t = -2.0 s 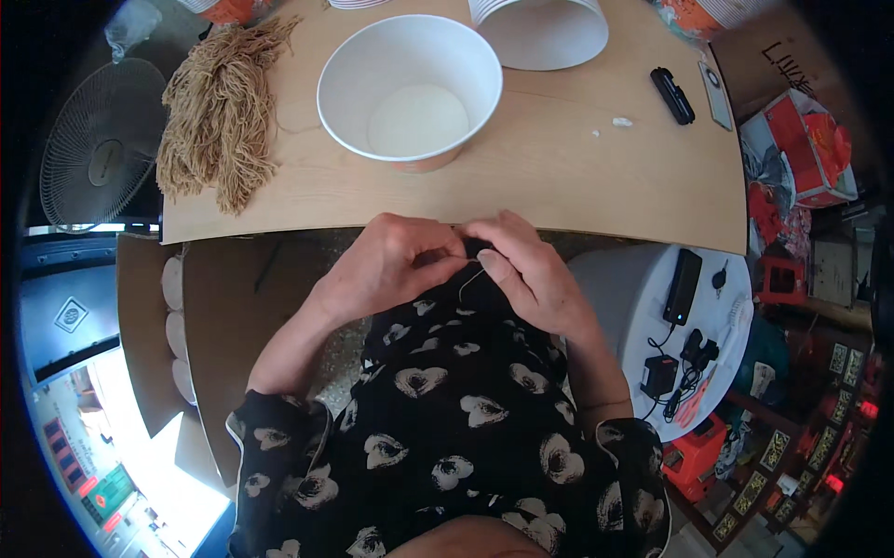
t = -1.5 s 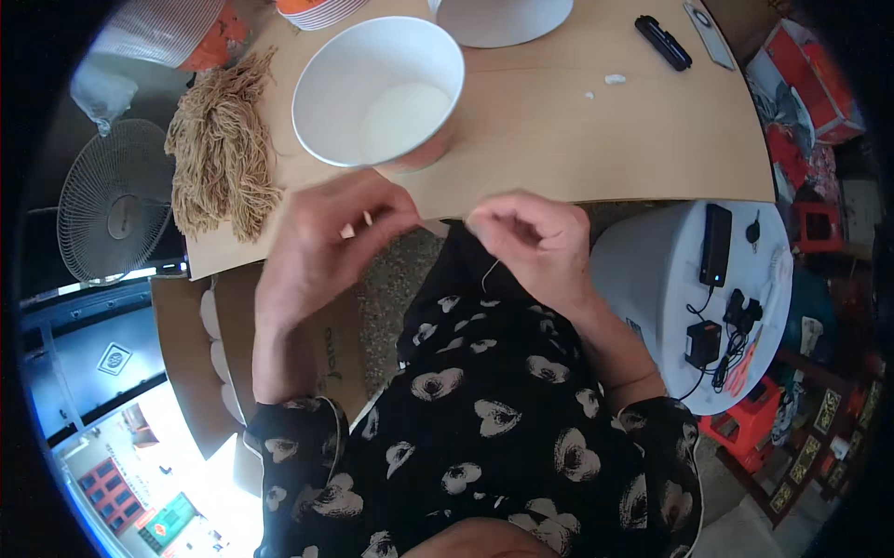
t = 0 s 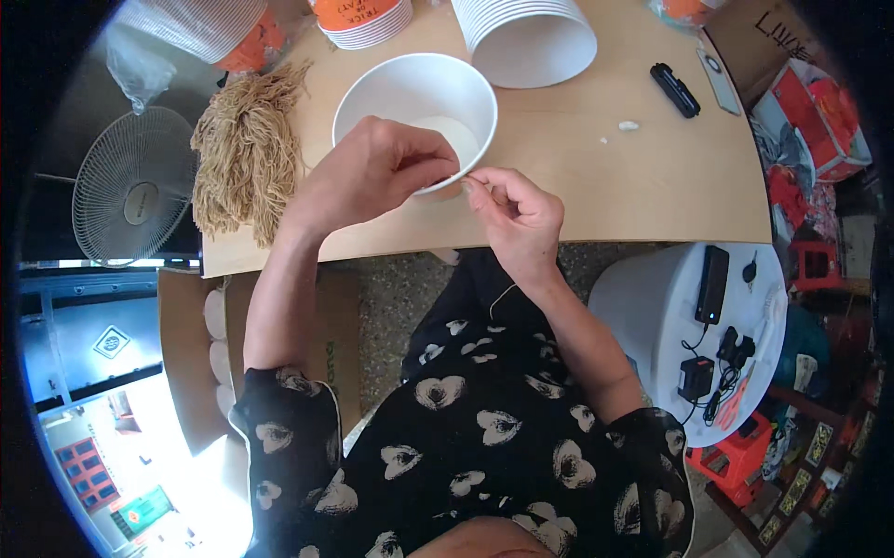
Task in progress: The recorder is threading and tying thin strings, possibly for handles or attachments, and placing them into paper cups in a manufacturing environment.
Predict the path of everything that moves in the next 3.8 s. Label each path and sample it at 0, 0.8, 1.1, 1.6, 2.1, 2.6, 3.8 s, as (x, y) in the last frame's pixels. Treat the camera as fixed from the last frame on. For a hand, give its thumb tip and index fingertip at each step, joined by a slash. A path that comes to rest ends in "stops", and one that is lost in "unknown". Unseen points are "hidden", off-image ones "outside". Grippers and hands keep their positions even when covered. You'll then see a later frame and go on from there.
white and orange paper bucket: (415, 120) (403, 125) (402, 126) (396, 159) stops
thin jute string: (472, 181) (512, 156) (523, 156) (523, 153) (536, 152) (540, 150) (515, 141)
left hand: (442, 169)/(448, 162) (491, 175)/(533, 111) (478, 178)/(515, 136) (518, 178)/(533, 162) (525, 138)/(537, 152) (514, 152)/(529, 145) (496, 147)/(511, 134)
right hand: (471, 186)/(472, 179) (532, 156)/(520, 147) (547, 155)/(533, 149) (546, 153)/(539, 142) (566, 158)/(558, 147) (567, 156)/(560, 148) (527, 135)/(521, 141)

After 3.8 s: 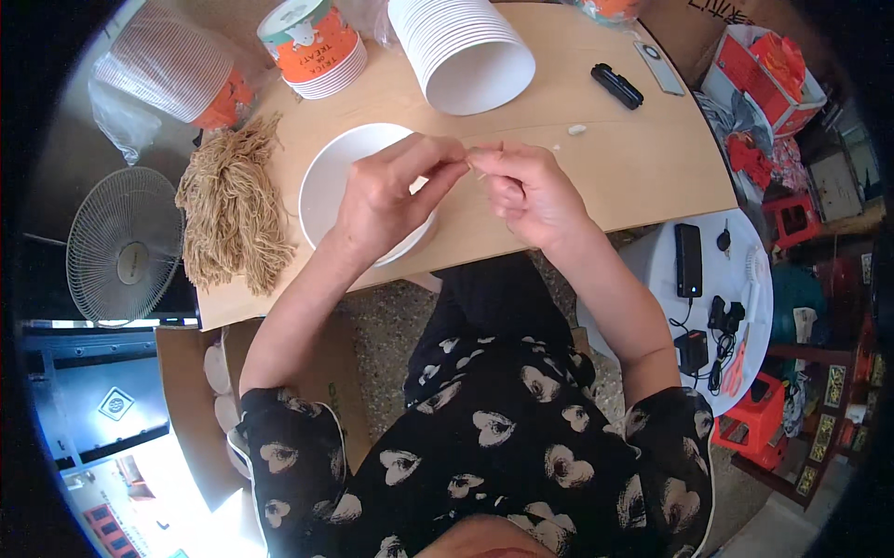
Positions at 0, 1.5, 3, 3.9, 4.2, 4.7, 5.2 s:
thin jute string: (471, 162) (468, 142) (470, 162) stops
right hand: (480, 154)/(476, 161) (485, 142)/(479, 142) (476, 163)/(475, 159) (474, 153)/(476, 156) (477, 153)/(477, 156) (485, 156)/(477, 151) (471, 165)/(466, 156)

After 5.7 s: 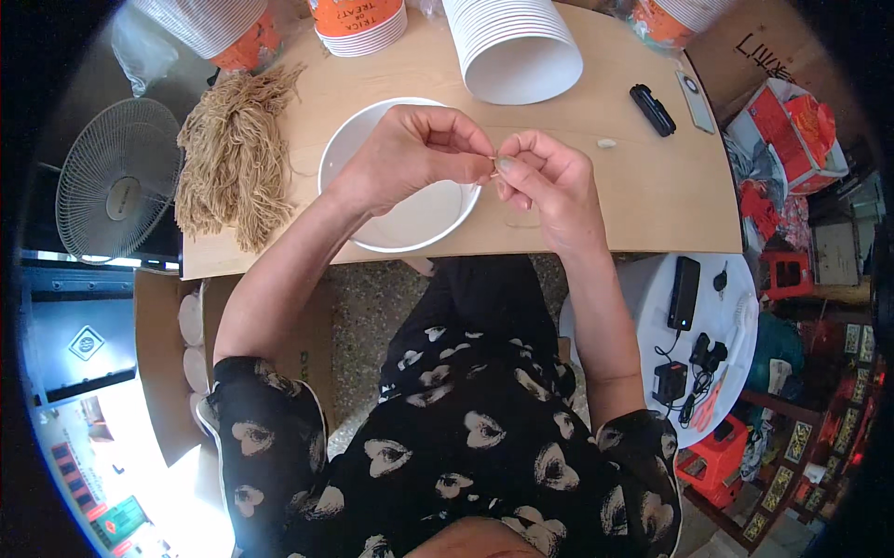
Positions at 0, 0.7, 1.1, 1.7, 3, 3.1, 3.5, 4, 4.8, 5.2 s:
thin jute string: (494, 166) (493, 172) (502, 173) (495, 175) (513, 165) (515, 166) (518, 168) (519, 168) (536, 179) (534, 177)
left hand: (483, 170)/(488, 155) (485, 169)/(488, 159) (487, 168)/(490, 158) (486, 171)/(488, 168) (495, 182)/(506, 144) (495, 178)/(505, 143) (498, 173)/(507, 140) (506, 171)/(513, 140) (507, 156)/(527, 139) (546, 156)/(548, 177)
right hand: (506, 158)/(499, 153) (499, 163)/(498, 162) (509, 155)/(502, 156) (505, 173)/(505, 170) (543, 140)/(537, 131) (546, 143)/(546, 128) (532, 163)/(533, 149) (529, 181)/(532, 154) (555, 183)/(554, 184) (550, 176)/(546, 174)

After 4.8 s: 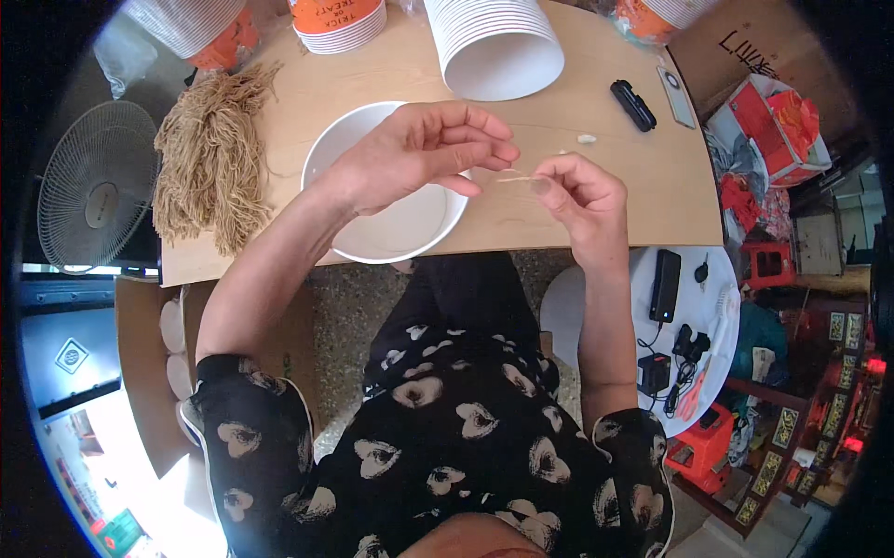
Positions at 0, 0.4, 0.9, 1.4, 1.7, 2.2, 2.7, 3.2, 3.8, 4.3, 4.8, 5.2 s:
thin jute string: (517, 177) (515, 176) (512, 170) (512, 170) (506, 161) (491, 153) (504, 149) (493, 155) (490, 154) (487, 166) (491, 167) (494, 172)
left hand: (488, 155)/(508, 137) (528, 155)/(529, 175) (505, 148)/(502, 185) (493, 167)/(498, 177) (486, 166)/(494, 166) (485, 163)/(495, 142) (484, 164)/(489, 165) (480, 153)/(484, 149) (478, 152)/(481, 148) (480, 160)/(481, 154) (476, 172)/(484, 162) (476, 171)/(481, 161)
right hand: (536, 181)/(535, 182) (532, 175)/(527, 172) (537, 171)/(534, 174) (530, 172)/(529, 171) (524, 155)/(516, 158) (498, 148)/(499, 160) (530, 127)/(520, 123) (498, 172)/(504, 160) (496, 165)/(496, 163) (493, 170)/(490, 169) (504, 166)/(494, 172) (512, 167)/(492, 174)

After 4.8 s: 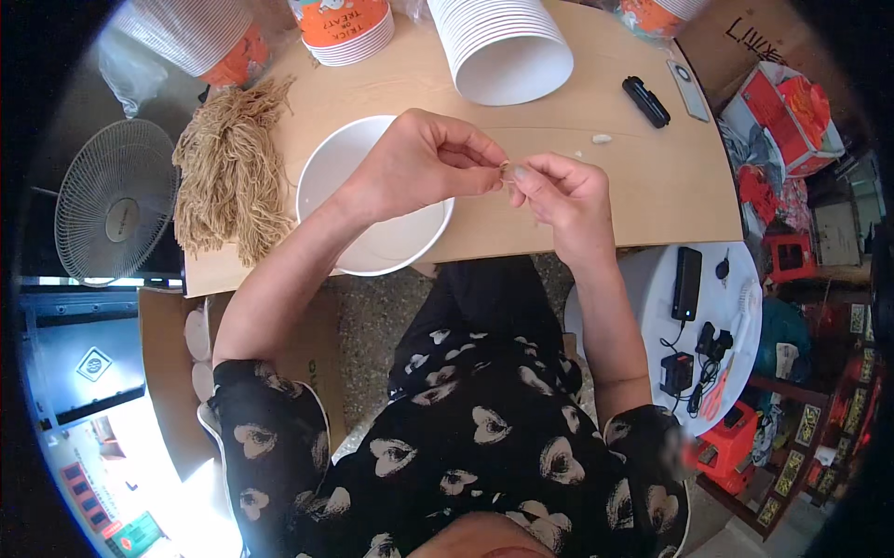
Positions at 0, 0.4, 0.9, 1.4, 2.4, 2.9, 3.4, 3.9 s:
thin jute string: (506, 173) (509, 177) (505, 172) (503, 179) (504, 170) (507, 177) (522, 173) (534, 156)
left hand: (491, 179)/(499, 167) (491, 177)/(496, 167) (491, 173)/(500, 166) (493, 179)/(500, 168) (490, 170)/(491, 163) (497, 179)/(498, 172) (500, 183)/(506, 161) (508, 170)/(518, 162)
right hand: (518, 171)/(509, 177) (526, 172)/(507, 180) (530, 159)/(520, 152) (512, 176)/(505, 170) (518, 187)/(511, 168) (517, 174)/(508, 169) (542, 162)/(537, 155) (552, 146)/(550, 136)

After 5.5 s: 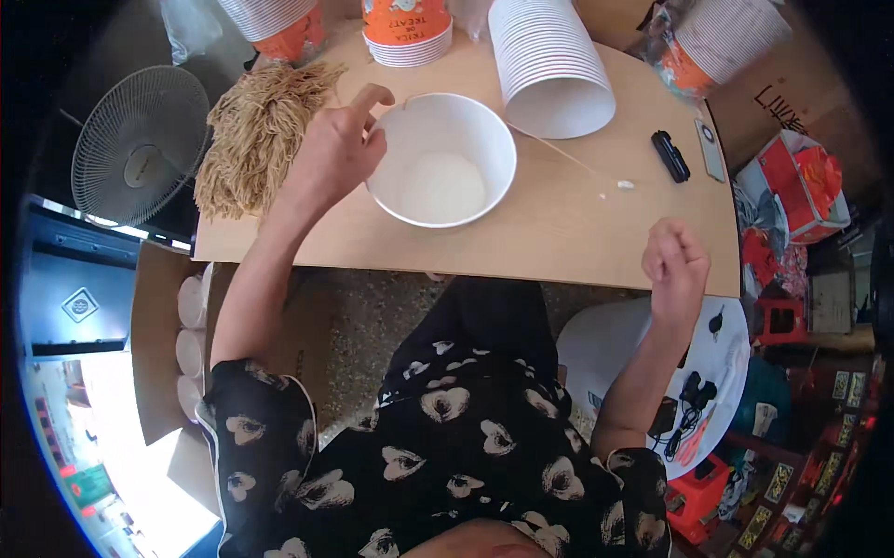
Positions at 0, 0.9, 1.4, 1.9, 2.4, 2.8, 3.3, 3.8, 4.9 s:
white and orange paper bucket: (440, 159) (448, 162) (448, 162) (448, 162) (448, 162) (448, 162) (426, 170) stops
thin jute string: (559, 151) (543, 158) (525, 198) (519, 190) (497, 217) (491, 215) (493, 201) (477, 189) (472, 185)
left hand: (380, 128)/(390, 105) (416, 139)/(415, 125) (532, 269)/(536, 242) (491, 297)/(499, 285) (473, 300)/(475, 291) (461, 288)/(458, 283) (466, 232)/(476, 206) (475, 231)/(481, 198) (460, 215)/(462, 206)
right hand: (658, 231)/(651, 232) (660, 222)/(645, 202) (568, 242)/(554, 238) (511, 288)/(523, 257) (501, 303)/(499, 295) (513, 287)/(511, 281) (500, 247)/(510, 240) (486, 237)/(497, 233) (481, 226)/(488, 221)

